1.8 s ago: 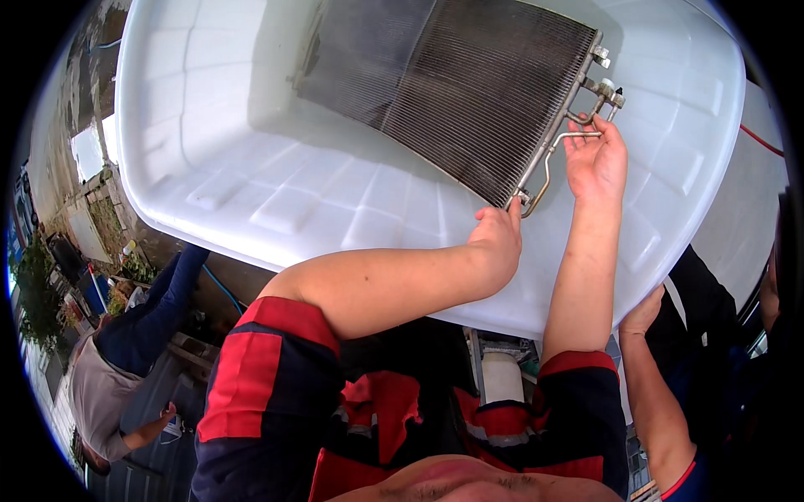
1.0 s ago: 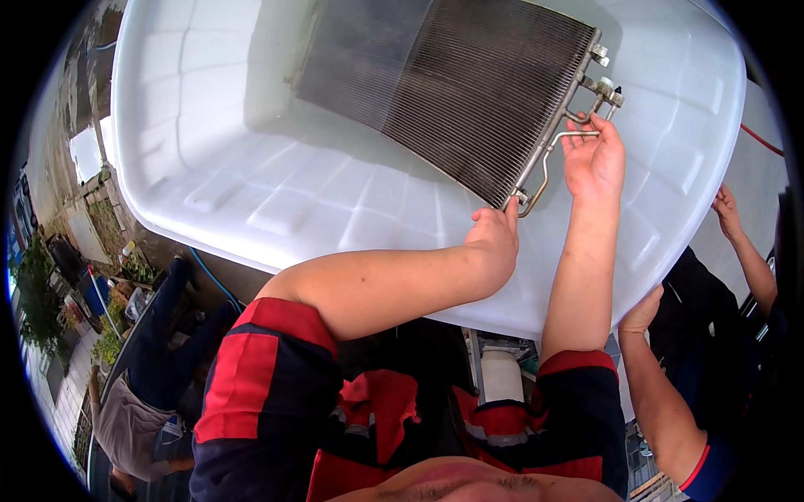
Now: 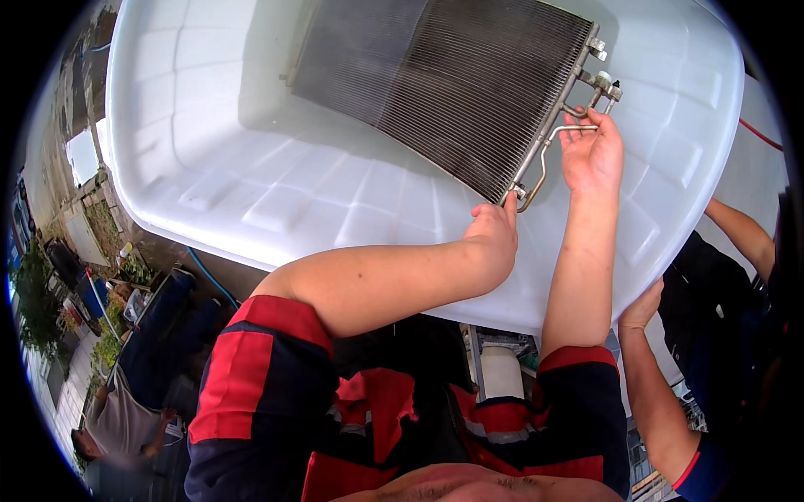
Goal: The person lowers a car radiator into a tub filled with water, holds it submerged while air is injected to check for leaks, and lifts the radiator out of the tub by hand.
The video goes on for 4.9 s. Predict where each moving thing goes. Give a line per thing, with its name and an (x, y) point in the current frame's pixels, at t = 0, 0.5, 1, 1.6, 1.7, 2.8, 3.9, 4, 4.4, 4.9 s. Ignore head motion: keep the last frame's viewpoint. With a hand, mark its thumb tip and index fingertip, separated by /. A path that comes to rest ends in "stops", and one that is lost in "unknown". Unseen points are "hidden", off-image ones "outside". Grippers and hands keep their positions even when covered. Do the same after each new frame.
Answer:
finned metal car radiator: (428, 73) (425, 72) (447, 81) (444, 84) stops
left hand: (473, 255)/(502, 220) (471, 255)/(501, 221) (487, 248)/(517, 218) (483, 243)/(509, 214) (484, 243)/(509, 214) (479, 247)/(505, 214) (476, 265)/(508, 229) stops
right hand: (592, 110)/(588, 112) (589, 110)/(585, 109) (598, 112)/(594, 114) (594, 111)/(591, 112) (594, 111)/(591, 112) (594, 112)/(590, 111) (594, 113)/(592, 113) (596, 113)/(592, 113) (611, 110)/(599, 105) (603, 119)/(593, 122)

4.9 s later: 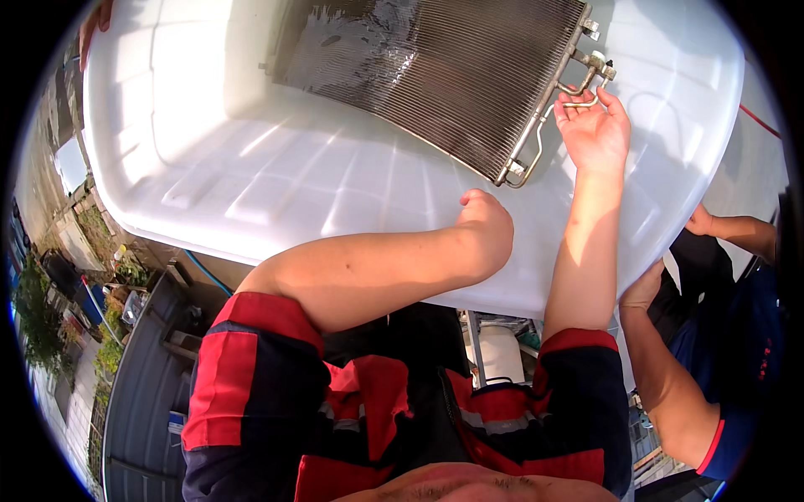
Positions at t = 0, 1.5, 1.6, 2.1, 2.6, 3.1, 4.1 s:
finned metal car radiator: (413, 59) (409, 61) (412, 62) (408, 63) (430, 57) (446, 46) (449, 49)
left hand: (466, 250)/(488, 218) (462, 251)/(486, 219) (460, 252)/(485, 220) (458, 251)/(483, 222) (483, 246)/(492, 214) (505, 243)/(502, 209) (506, 243)/(504, 211)

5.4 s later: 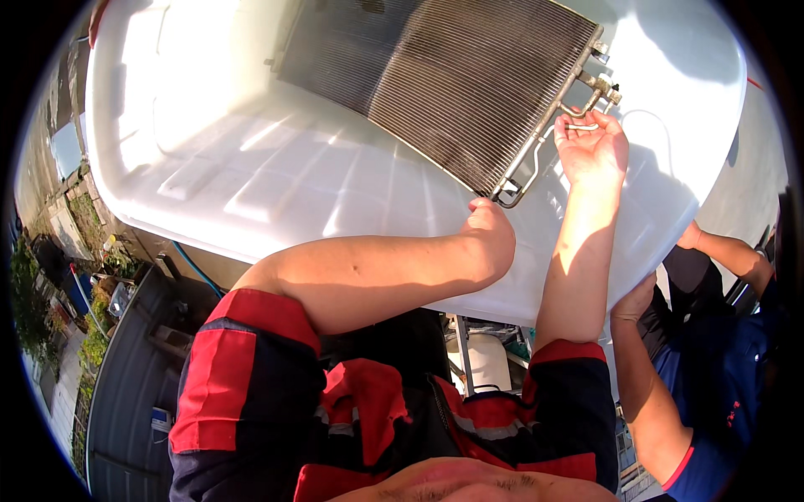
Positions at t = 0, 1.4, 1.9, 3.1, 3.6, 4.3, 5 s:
finned metal car radiator: (425, 70) (435, 66) (442, 66) (457, 76) stops
left hand: (464, 261)/(482, 241) (482, 252)/(497, 223) (485, 245)/(506, 218) (493, 234)/(515, 205) (494, 236)/(515, 205) (493, 240)/(520, 216) (528, 243)/(541, 232)
right hand: (597, 114)/(585, 109) (602, 108)/(596, 111) stops

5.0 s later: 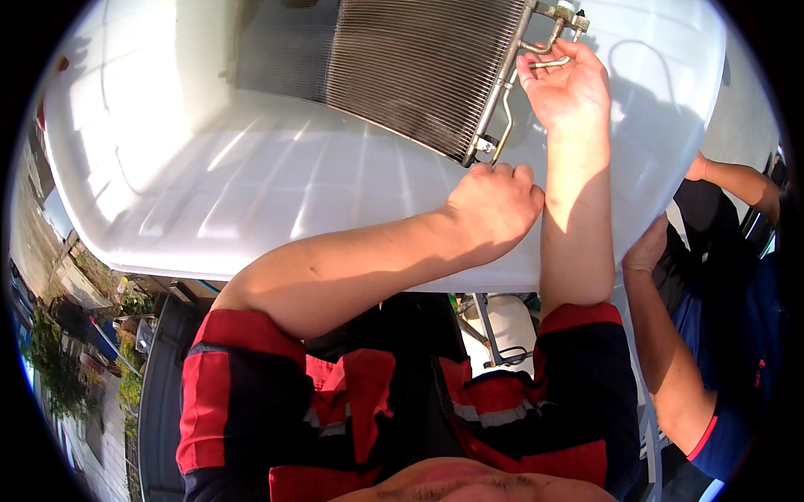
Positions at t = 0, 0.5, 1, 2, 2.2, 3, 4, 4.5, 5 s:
finned metal car radiator: (374, 45) (389, 44) (380, 41) (377, 40) (376, 40) (371, 23) hidden hidden hidden
left hand: (495, 211)/(510, 196) (529, 163)/(546, 143) (568, 187)/(568, 183) (488, 223)/(480, 209) (483, 226)/(471, 211) (462, 223)/(454, 202) (251, 197)/(244, 189) (239, 177)/(234, 154) (182, 216)/(185, 207)

